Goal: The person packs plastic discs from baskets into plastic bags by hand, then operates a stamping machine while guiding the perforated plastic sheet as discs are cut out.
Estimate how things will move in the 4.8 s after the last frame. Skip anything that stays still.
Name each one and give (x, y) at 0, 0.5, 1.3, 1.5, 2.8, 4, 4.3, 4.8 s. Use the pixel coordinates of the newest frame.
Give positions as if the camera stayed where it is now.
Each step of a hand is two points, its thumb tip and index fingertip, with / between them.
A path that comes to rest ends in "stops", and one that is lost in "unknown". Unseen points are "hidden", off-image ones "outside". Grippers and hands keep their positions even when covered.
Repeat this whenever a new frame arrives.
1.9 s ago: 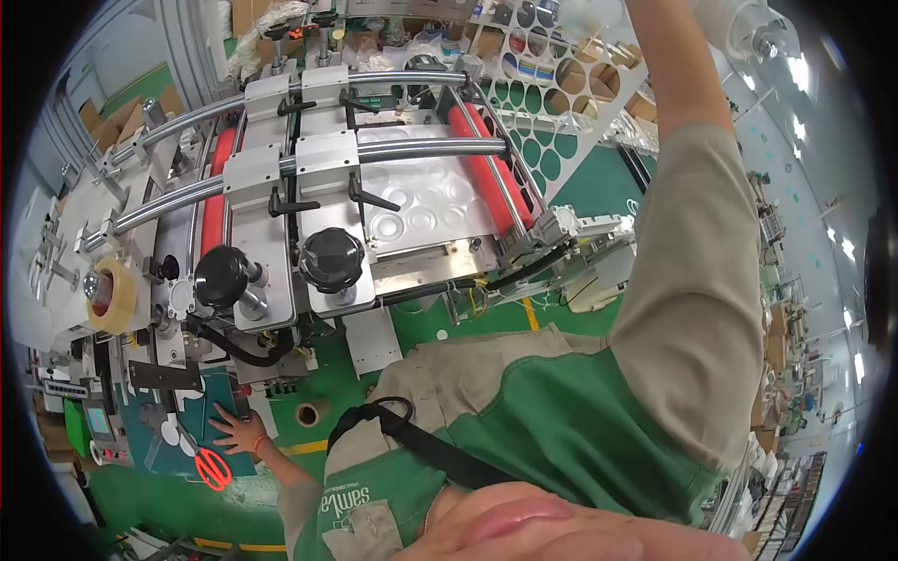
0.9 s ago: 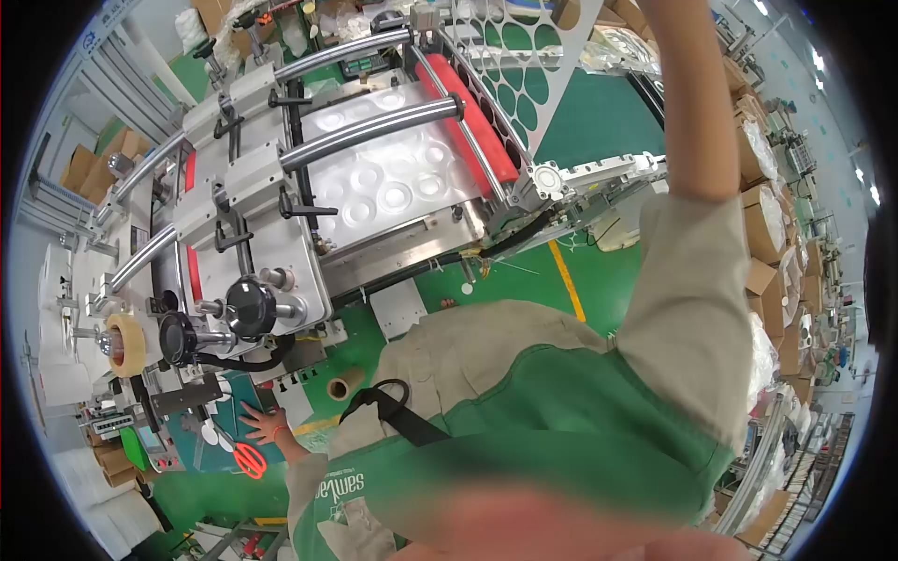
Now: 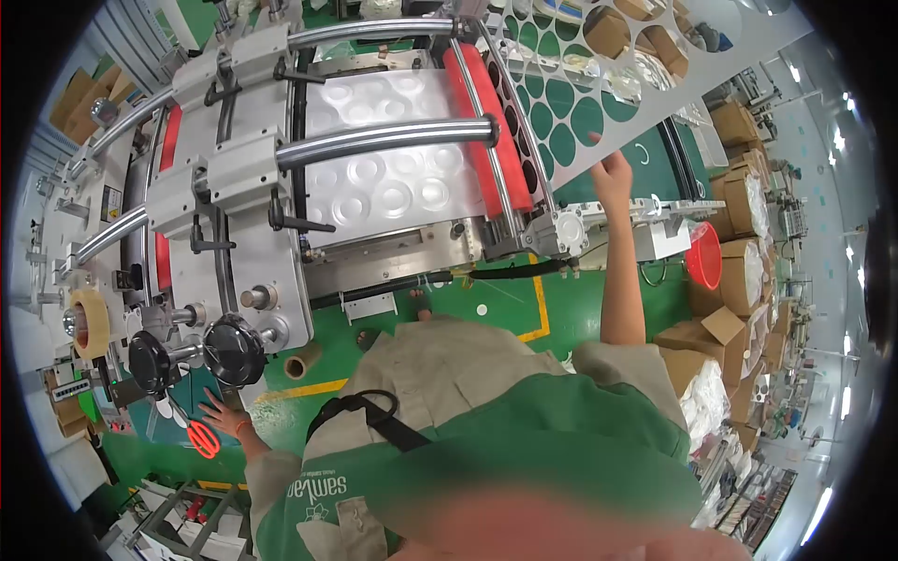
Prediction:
perforated plastic sheet: (603, 73) (607, 69) (617, 59) (612, 60) (609, 65) (613, 48) (613, 51) hidden
right hand: (590, 150)/(590, 137) (527, 80)/(523, 75) (583, 31)/(581, 23) (584, 93)/(579, 88) (543, 57)/(535, 48) (594, 54)/(591, 46) (563, 19)/outside unknown

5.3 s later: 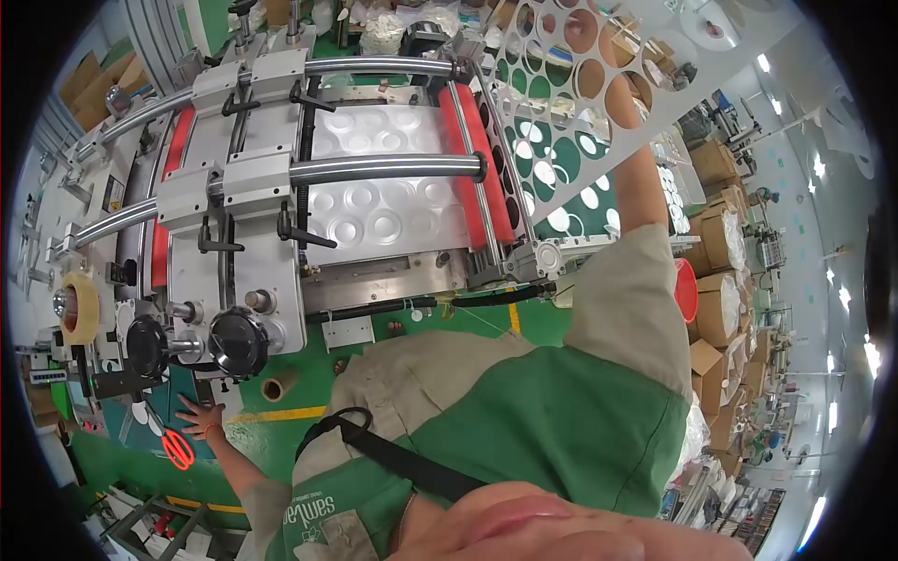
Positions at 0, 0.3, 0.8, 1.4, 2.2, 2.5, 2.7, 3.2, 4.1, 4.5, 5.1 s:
perforated plastic sheet: hidden hidden hidden (592, 78) (597, 63) (599, 68) (596, 67) (587, 78) (582, 88) (571, 90) (567, 93)

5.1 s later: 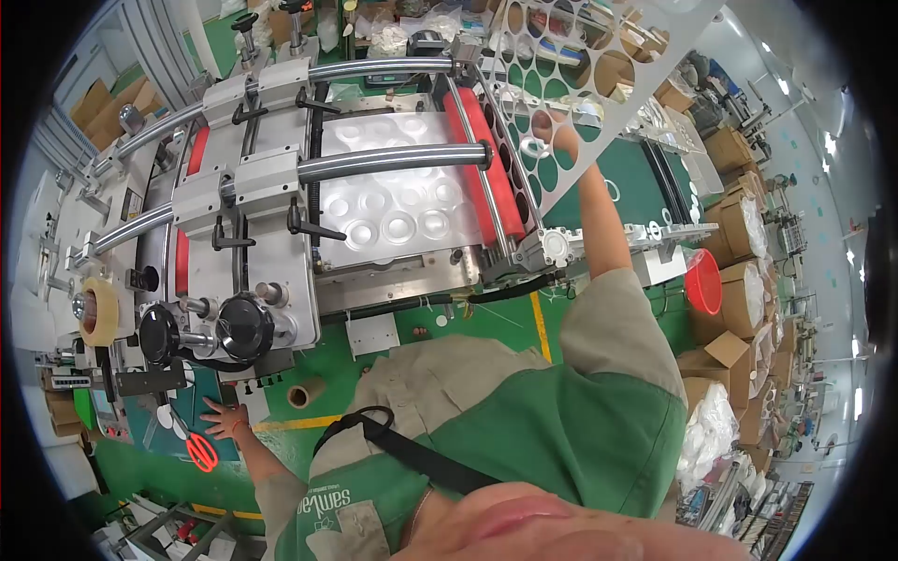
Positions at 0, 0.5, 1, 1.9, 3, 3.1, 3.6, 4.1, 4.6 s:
perforated plastic sheet: (568, 84) (577, 70) (571, 60) (593, 51) (544, 105) stops
white plastic rings: hidden hidden hidden hidden (701, 194) (685, 155) (574, 222) stops
right hand: (530, 127)/(532, 116) (562, 144)/(565, 135) outside unknown

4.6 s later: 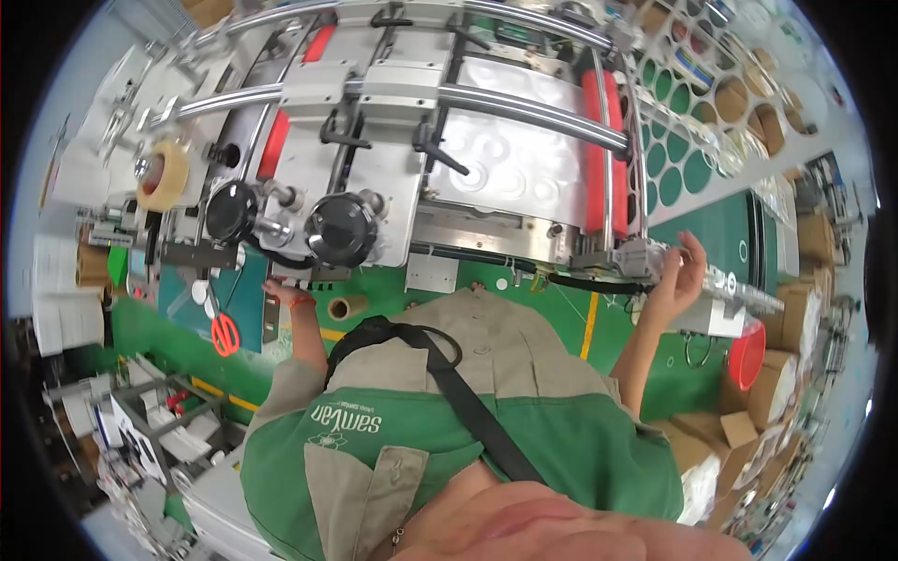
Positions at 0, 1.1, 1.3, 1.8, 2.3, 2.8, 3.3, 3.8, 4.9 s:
left hand: (265, 280)/(261, 280) (270, 317)/(251, 288) (269, 320)/(250, 288) (258, 322)/(247, 290) (267, 321)/(245, 289) unknown
right hand: (674, 250)/(687, 234) (671, 261)/(679, 255) (711, 251)/(712, 239) (644, 144)/(644, 142) (684, 167)/(687, 165) (659, 135)/(657, 113) (681, 103)/(685, 104) (680, 91)/(677, 74) (704, 64)/(701, 55)

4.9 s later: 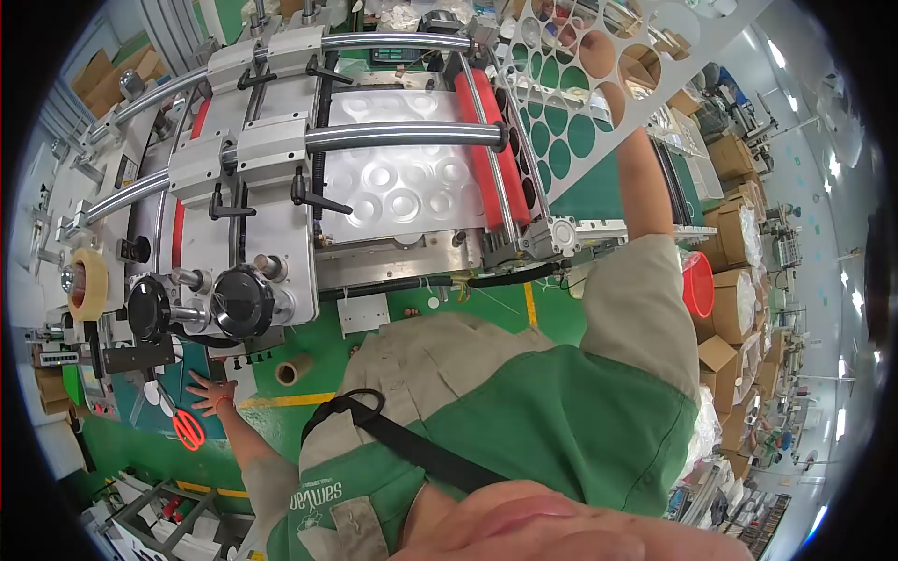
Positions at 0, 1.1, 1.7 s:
right hand: (568, 32)/(564, 25) (540, 82)/(538, 79) (523, 112)/(515, 95)

